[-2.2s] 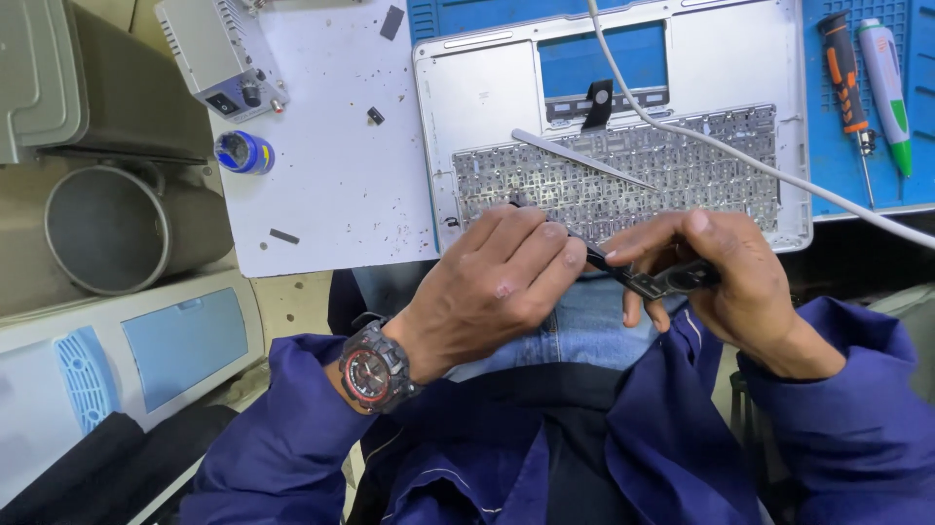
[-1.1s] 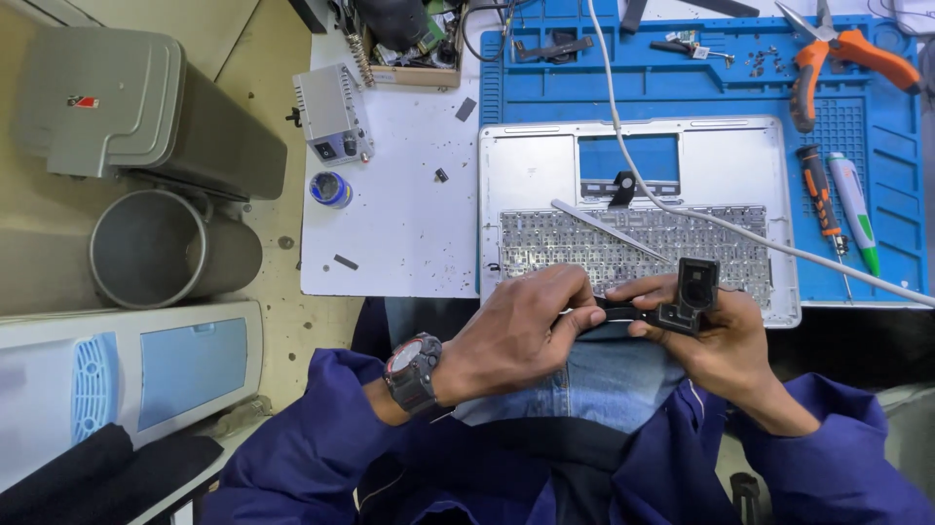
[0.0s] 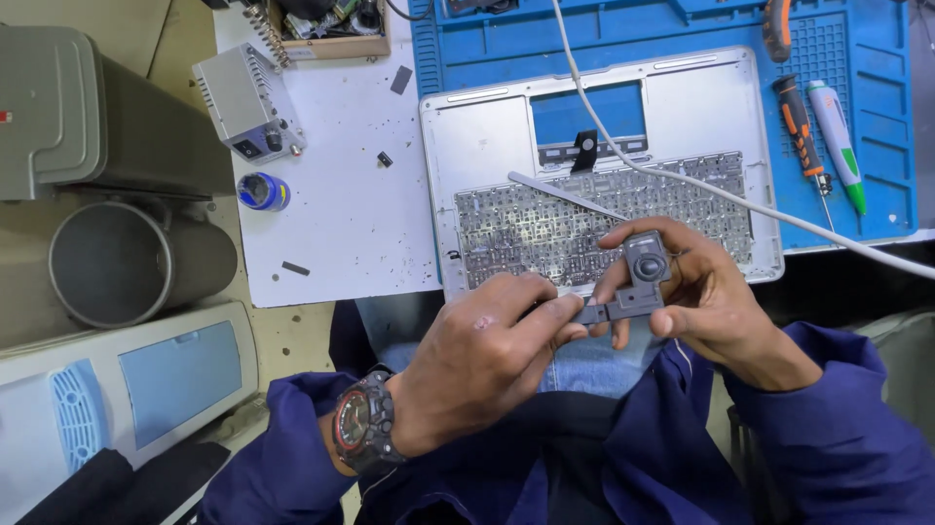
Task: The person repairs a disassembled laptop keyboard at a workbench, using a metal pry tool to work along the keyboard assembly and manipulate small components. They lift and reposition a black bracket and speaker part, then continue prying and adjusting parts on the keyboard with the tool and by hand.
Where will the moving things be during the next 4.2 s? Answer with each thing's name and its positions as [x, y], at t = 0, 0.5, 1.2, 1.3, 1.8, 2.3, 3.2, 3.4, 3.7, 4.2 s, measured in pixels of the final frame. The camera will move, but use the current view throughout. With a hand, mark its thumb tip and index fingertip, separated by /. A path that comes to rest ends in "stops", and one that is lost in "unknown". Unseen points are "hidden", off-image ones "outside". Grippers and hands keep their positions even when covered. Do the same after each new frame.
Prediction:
black L-shaped laptop speaker: [611, 309] [610, 309] [592, 282] [583, 273] [556, 269] [554, 264] [550, 249] [551, 250] [555, 253] [546, 250]
metal tweezers: [565, 195] [565, 195] [565, 195] [565, 195] [550, 192] [548, 277] [605, 207] [608, 209] [618, 209] [593, 228]
left hand: [580, 328]/[576, 302] [574, 319]/[574, 307] [550, 285]/[551, 268] [541, 273]/[541, 259] [518, 247]/[515, 273] [519, 243]/[517, 260] [522, 235]/[521, 250] stops
right hand: [652, 326]/[607, 243] [650, 317]/[596, 249] [633, 313]/[644, 193] [653, 233]/[663, 189] [576, 199]/[589, 191] [589, 317]/[572, 268] [574, 247]/[583, 231] [576, 250]/[588, 235] [580, 250]/[594, 237] [563, 249]/[565, 252]

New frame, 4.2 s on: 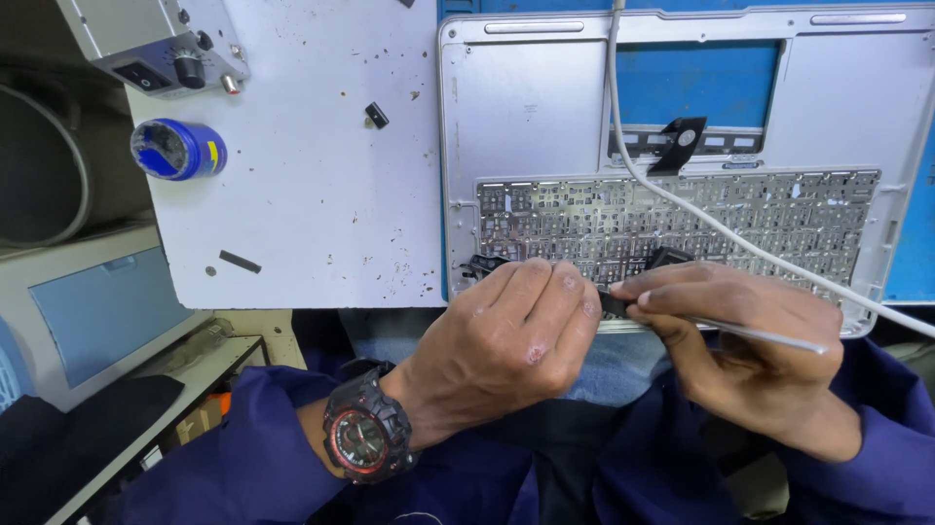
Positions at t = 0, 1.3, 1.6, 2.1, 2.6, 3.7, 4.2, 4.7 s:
black L-shaped laptop speaker: [615, 303] [614, 311] [616, 318] [617, 313] [622, 311] [624, 336] [575, 340] [600, 335]
metal tweezers: [728, 327] [683, 368] [678, 372] [664, 337] [705, 236] [824, 326] [779, 524] [625, 363]
left hand: [591, 283]/[577, 297] [568, 276]/[558, 309] [571, 286]/[561, 299] [567, 279]/[556, 313] [579, 277]/[567, 298] [593, 262]/[621, 300] [579, 393]/[570, 310] [581, 356]/[596, 316]
right hand: [641, 308]/[642, 310] [657, 350]/[721, 335] [658, 341]/[718, 336] [638, 313]/[697, 296] [653, 223]/[689, 181] [729, 303]/[709, 276] [711, 497]/[674, 409] [640, 360]/[642, 346]

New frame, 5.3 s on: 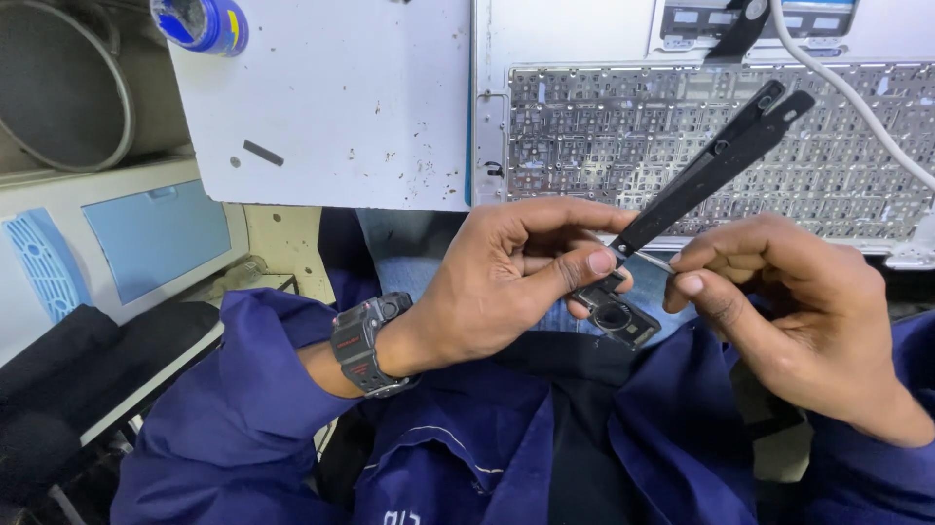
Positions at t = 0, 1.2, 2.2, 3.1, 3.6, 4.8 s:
black L-shaped laptop speaker: [637, 236] [608, 205] [608, 198] [614, 227] [595, 155] [618, 107]
metal tweezers: [657, 262] [714, 298] [710, 285] [708, 295] [697, 256] [746, 163]
left hand: [616, 261]/[639, 220] [599, 260]/[602, 160] [603, 253]/[593, 168] [596, 298]/[565, 227] [561, 215]/[584, 183] [618, 123]/[612, 101]
right hand: [684, 281]/[684, 267] [683, 320]/[685, 278] [686, 306]/[680, 257] [679, 312]/[666, 290] [666, 260]/[664, 227] [716, 156]/[739, 149]

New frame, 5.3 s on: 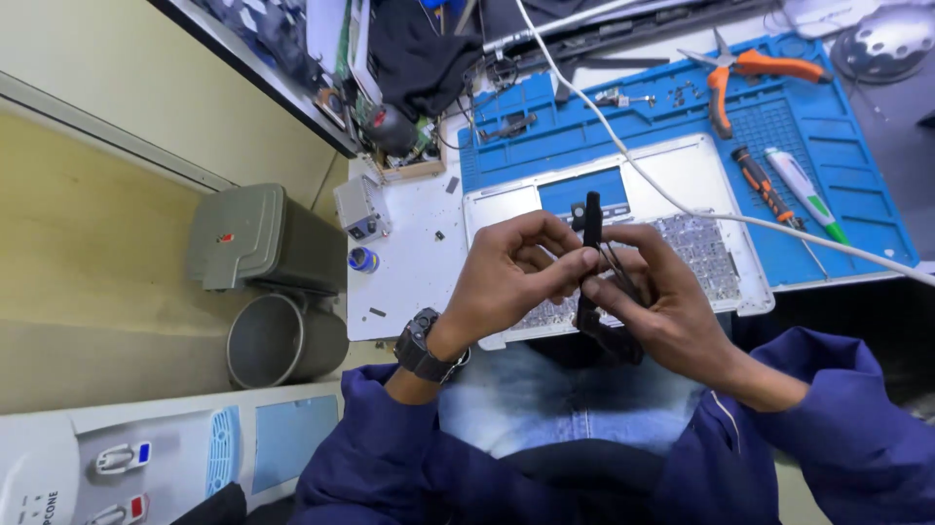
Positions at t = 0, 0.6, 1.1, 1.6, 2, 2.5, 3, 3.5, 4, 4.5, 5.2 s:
black L-shaped laptop speaker: [590, 284] [569, 292] [546, 302] [540, 299] [549, 296] [538, 305] [539, 303] [533, 298] [534, 301] [552, 305] [546, 286]
metal tweezers: [619, 274] [607, 292] [579, 291] [587, 295] [595, 290] [577, 294] [580, 292] [584, 284] [597, 278] [597, 276] [581, 266]
left hand: [590, 259]/[583, 249] [545, 270]/[528, 242] [516, 291]/[506, 273] [504, 292]/[499, 281] [517, 302]/[509, 288] [509, 308]/[526, 311] [492, 327]/[525, 320] [485, 285]/[493, 284] [500, 293]/[478, 286] [531, 308]/[527, 294] [526, 283]/[527, 284]
right hand: [589, 287]/[588, 230] [579, 298]/[578, 285] [565, 306]/[557, 304] [569, 313]/[577, 319] [577, 307]/[576, 309] [559, 313]/[553, 313] [561, 311]/[558, 315] [560, 309]/[554, 297] [579, 301]/[582, 270] [575, 296]/[580, 272] [563, 269]/[561, 257]

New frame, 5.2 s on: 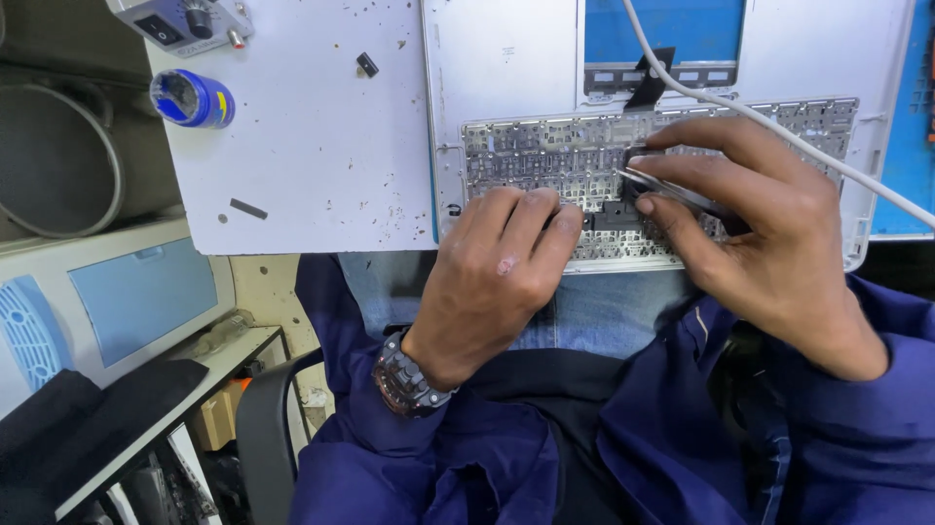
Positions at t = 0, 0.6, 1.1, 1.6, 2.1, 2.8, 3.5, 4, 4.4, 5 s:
black L-shaped laptop speaker: [602, 219] [601, 218] [601, 215] [604, 212] [607, 209] [628, 193] [627, 180] [625, 179] [624, 181] [622, 188]
metal tweezers: [678, 194] [621, 235] [647, 235] [693, 309] [817, 265] [795, 251] [796, 259] [787, 261] [767, 271] [750, 274]
left hand: [563, 205]/[566, 209] [557, 198]/[564, 209] [555, 198]/[562, 210] [567, 205]/[571, 208] [569, 204]/[573, 207] [611, 189]/[611, 183] [607, 181]/[611, 178] [605, 179]/[608, 176] [604, 173]/[606, 174] [604, 182]/[606, 182]
right hand: [641, 193]/[638, 165] [642, 244]/[637, 230] [668, 240]/[658, 223] [776, 329]/[719, 340] [714, 247]/[717, 214] [692, 239]/[756, 224] [695, 242]/[742, 231] [692, 241]/[733, 228] [678, 242]/[709, 231] [666, 245]/[703, 235]

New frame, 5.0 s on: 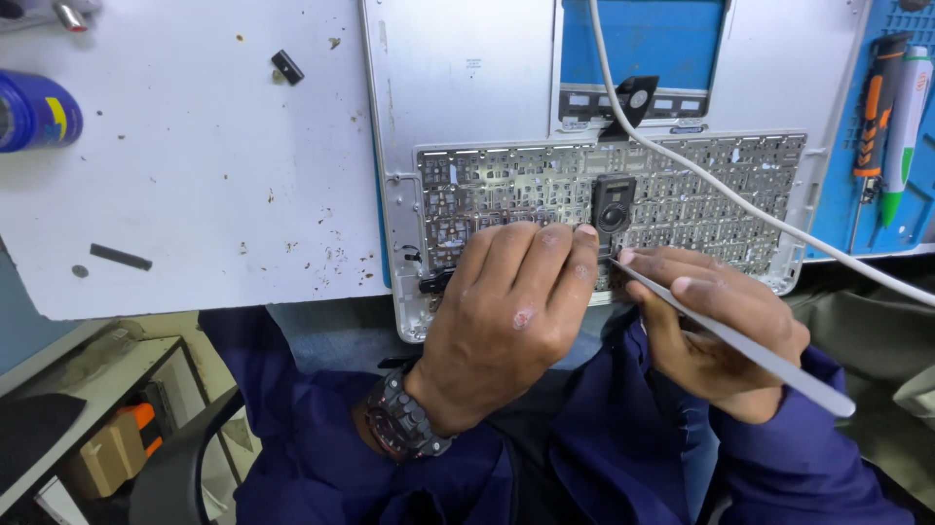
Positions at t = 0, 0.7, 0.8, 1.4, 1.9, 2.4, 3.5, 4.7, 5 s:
black L-shaped laptop speaker: [605, 244] [607, 244] [608, 244] [612, 243] [612, 241] [614, 241] [624, 240] stops
metal tweezers: [728, 334] [770, 326] [771, 337] [734, 337] [735, 341] [728, 341] [702, 346] [770, 344] [747, 332]
left hand: [585, 235]/[586, 234] [592, 232]/[587, 239] [593, 233]/[587, 242] [597, 235]/[595, 234] [593, 234]/[595, 238] [596, 227]/[596, 237] [606, 237]/[605, 232] stops
right hand: [638, 290]/[684, 293] [821, 341]/[722, 318] [774, 339]/[758, 335] [711, 387]/[734, 329] [713, 386]/[729, 338] [709, 358]/[729, 334] [693, 365]/[717, 365] [703, 299]/[765, 319] [684, 294]/[725, 316]

